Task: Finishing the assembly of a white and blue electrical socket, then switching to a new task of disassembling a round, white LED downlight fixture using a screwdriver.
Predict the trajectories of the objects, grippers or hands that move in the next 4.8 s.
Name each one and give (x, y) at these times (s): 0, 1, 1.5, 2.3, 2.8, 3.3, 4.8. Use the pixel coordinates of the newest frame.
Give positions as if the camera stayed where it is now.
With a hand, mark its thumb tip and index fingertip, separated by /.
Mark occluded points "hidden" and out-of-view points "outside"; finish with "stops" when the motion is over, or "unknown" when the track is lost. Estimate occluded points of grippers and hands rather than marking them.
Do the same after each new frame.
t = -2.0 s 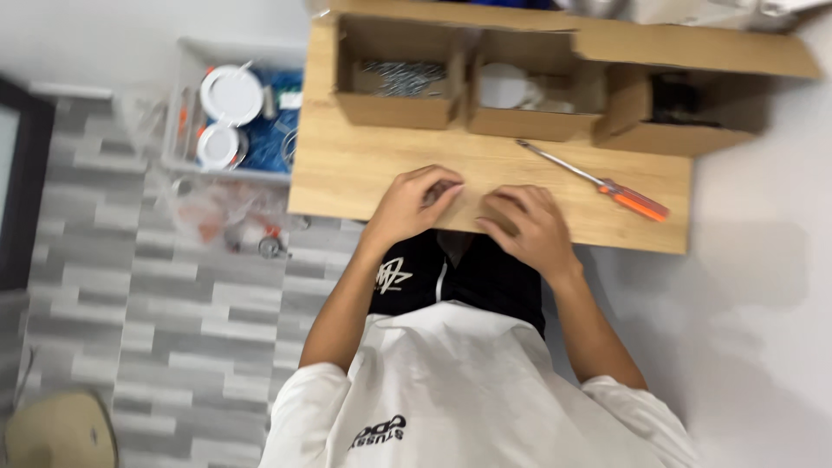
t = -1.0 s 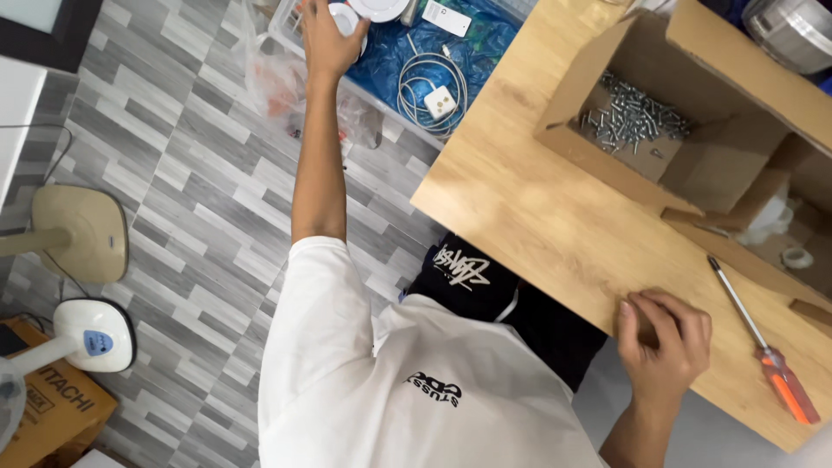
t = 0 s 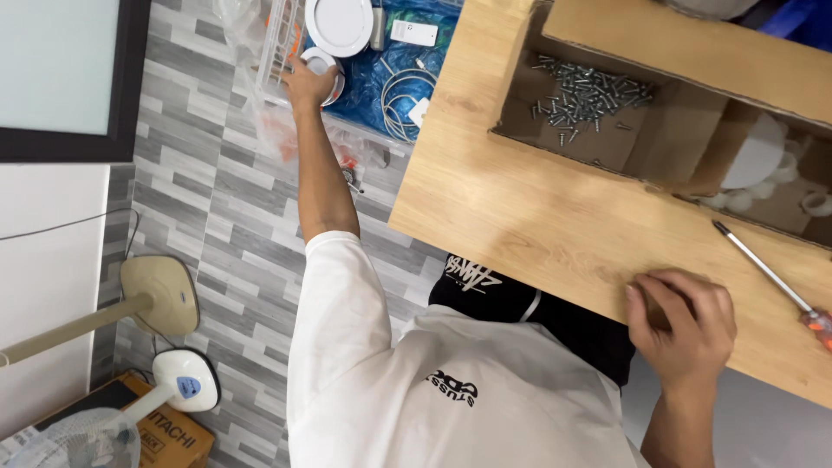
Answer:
grey downlight housing with orange clips: hidden (276, 95) (520, 345) outside (684, 417) (699, 363) (746, 344)
white downlight trim ring: (318, 74) (259, 88) (493, 340) (653, 456) (656, 395) (671, 333) (602, 284)
white diffuser disc: (317, 68) hidden hidden hidden hidden hidden (624, 310)
left hand: (343, 70)/(298, 59) (263, 82)/(222, 46) (508, 390)/(483, 293) outside/(691, 422) (670, 459)/(696, 380) (686, 399)/(708, 294) (609, 339)/(627, 229)
right hand: (641, 285)/(642, 291) (639, 299)/(646, 303) (637, 384)/(639, 342) outside/(692, 435) (710, 437)/(692, 356) (707, 418)/(712, 339) (751, 365)/(752, 317)

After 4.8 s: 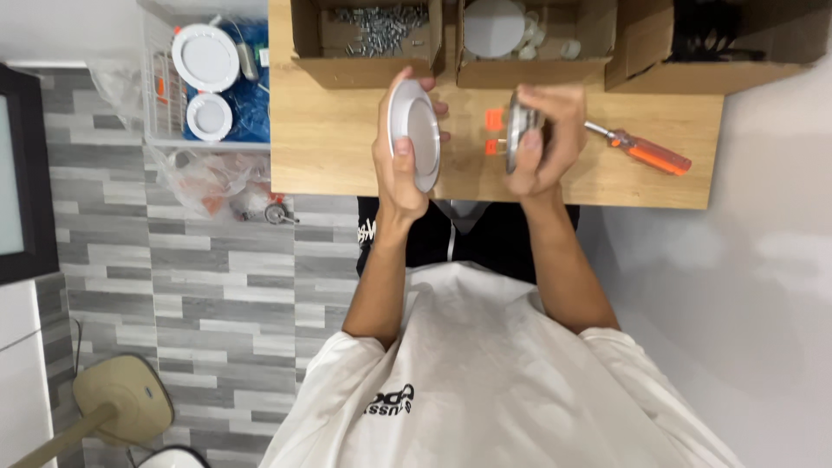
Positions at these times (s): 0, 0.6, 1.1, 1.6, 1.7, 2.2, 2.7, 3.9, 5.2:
orange-handled screwdriver: (618, 138) (618, 138) (618, 138) (618, 138) (618, 138) (601, 173) (514, 215) (512, 221) (500, 225)
grey downlight housing with orange clips: (521, 131) (523, 141) (502, 168) (444, 193) (429, 185) (441, 153) (444, 160) (449, 174) (438, 170)
white downlight trim ring: (415, 135) (416, 151) (441, 136) stops
white diffuser disc: (420, 135) (422, 148) (443, 125) stops
left hand: (408, 154)/(413, 84) (390, 142)/(382, 104) (451, 207)/(429, 137) (455, 243)/(436, 155) (434, 233)/(423, 147) (453, 194)/(438, 128) (458, 174)/(451, 138) (462, 177)/(484, 153) (447, 192)/(450, 146)
right hand: (526, 143)/(519, 112) (578, 126)/(523, 114) (540, 144)/(504, 141) (548, 177)/(559, 147) (591, 164)/(615, 137) (613, 189)/(607, 178) (528, 242)/(518, 215) (530, 252)/(511, 225) (517, 253)/(499, 229)

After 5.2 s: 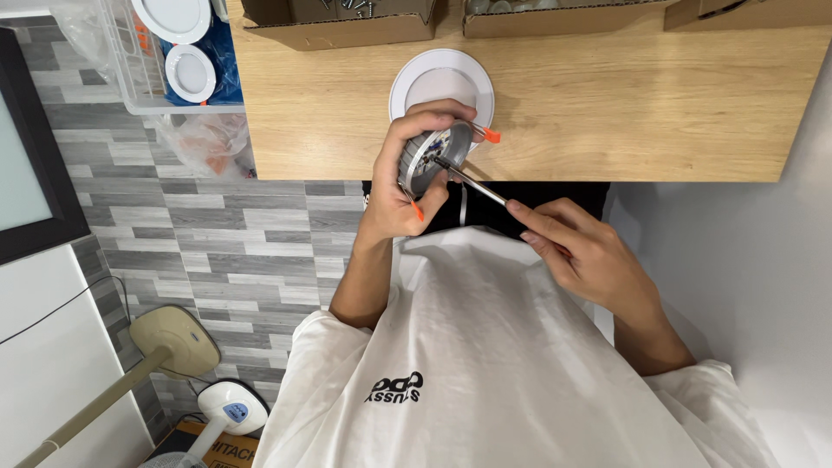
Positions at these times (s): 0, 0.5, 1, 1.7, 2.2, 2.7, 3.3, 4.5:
orange-handled screwdriver: (514, 208) (517, 210) (524, 245) (509, 221) (512, 212) (527, 208) (547, 213) (519, 206)
grey downlight housing with orange clips: (434, 156) (440, 162) (437, 161) (438, 157) (441, 162) (449, 164) (447, 169) (489, 190)
left hand: (448, 179)/(447, 127) (450, 182)/(469, 134) (455, 186)/(458, 143) (456, 195)/(448, 134) (452, 196)/(458, 137) (447, 201)/(483, 128) (445, 199)/(471, 137) (509, 245)/(516, 145)
right hand: (533, 240)/(512, 214) (539, 243)/(514, 217) (543, 251)/(507, 226) (528, 251)/(506, 220) (534, 242)/(512, 217) (561, 238)/(524, 219) (559, 229)/(544, 204) (490, 200)/(492, 195)

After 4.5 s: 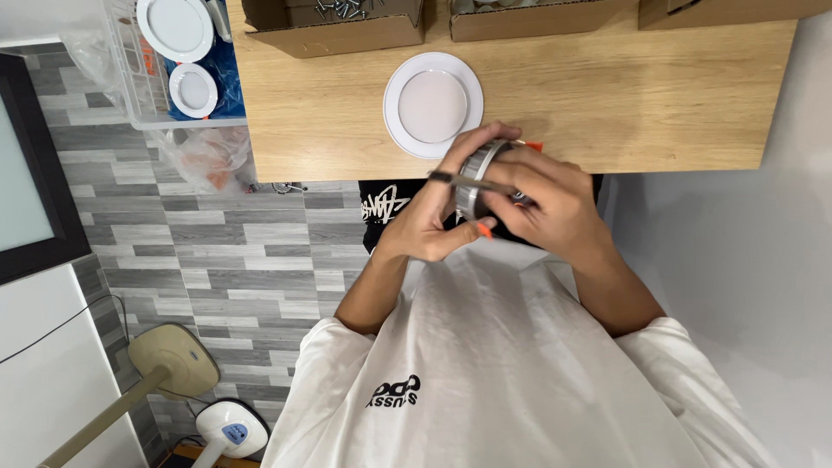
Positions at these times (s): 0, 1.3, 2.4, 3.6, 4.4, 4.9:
orange-handled screwdriver: (507, 191) (559, 134) (587, 156) (566, 155) (573, 129) (585, 109)
grey downlight housing with orange clips: (478, 179) (478, 144) (491, 170) (479, 151) hidden hidden
left hand: (499, 232)/(501, 133) (463, 169)/(438, 124) (476, 215)/(448, 153) (468, 182)/(454, 137) unknown
right hand: (480, 190)/(482, 185) (509, 160)/(526, 132) (523, 183)/(539, 146) (517, 165)/(537, 129) (568, 122)/(572, 111) (586, 107)/(584, 106)

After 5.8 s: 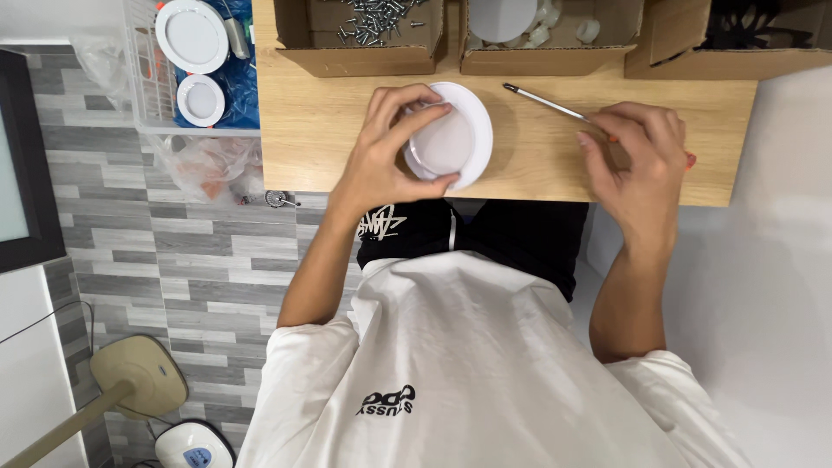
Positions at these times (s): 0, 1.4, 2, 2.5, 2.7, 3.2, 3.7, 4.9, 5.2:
white downlight trim ring: (449, 135) (523, 156) (547, 163) (554, 157) (549, 153) (534, 132) (536, 119) hidden hidden
white diffuser disc: (442, 140) (485, 56) (543, 17) stops
left hand: (460, 179)/(448, 115) (504, 126)/(490, 61) (519, 86)/(507, 62) (511, 175)/(527, 158) (505, 158)/(522, 159) (500, 161)/(501, 113) (483, 133)/(500, 148) (499, 195)/(511, 167) (490, 200)/(494, 188)
right hand: (585, 138)/(591, 129) (576, 158)/(553, 150) (601, 148)/(581, 150) (613, 155)/(590, 141) (598, 151)/(592, 142) (577, 158)/(604, 125) (586, 143)/(589, 146) outside (470, 97)/(455, 92)

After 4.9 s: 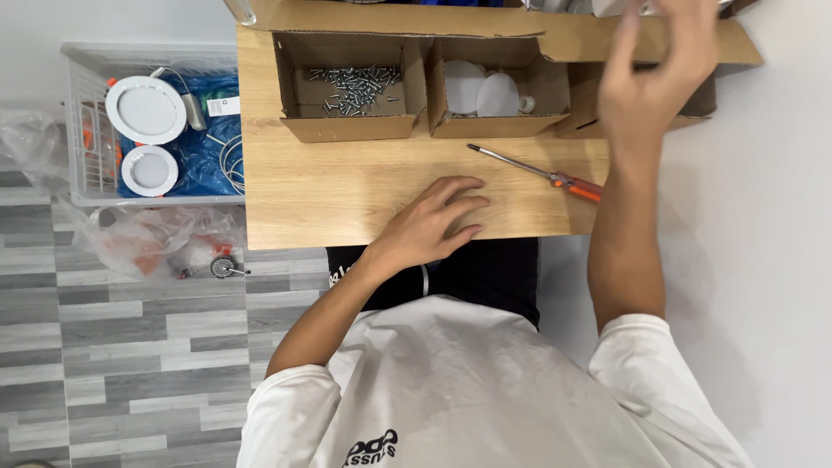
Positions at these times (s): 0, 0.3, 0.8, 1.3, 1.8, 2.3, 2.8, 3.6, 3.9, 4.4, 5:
grey downlight housing with orange clips and wire: hidden hidden hidden hidden hidden hidden (131, 167) (513, 183) (519, 168) (530, 178) (516, 212)
white round downlight cover with diffuser: (150, 170) (150, 170) (150, 170) (150, 170) (148, 168) (119, 163) (102, 184) (489, 186) (463, 156) (387, 194) (392, 191)
left hand: (483, 235)/(490, 211) (475, 239)/(476, 229) (273, 209)/(273, 224) (174, 157)/(129, 153) (190, 173)/(121, 150) (148, 155)/(125, 159) (78, 181)/(123, 143) (518, 244)/(489, 134) (479, 192)/(459, 105) (367, 203)/(382, 146) (354, 195)/(338, 162)
right hand: (624, 30)/(610, 19) (459, 154)/(448, 151) (408, 204)/(404, 204) (402, 194)/(401, 195) (407, 192)/(404, 193) (405, 192)/(402, 193) (406, 211)/(404, 210) (532, 166)/(496, 149) (546, 166)/(518, 144) (584, 158)/(535, 153) (558, 185)/(519, 186)

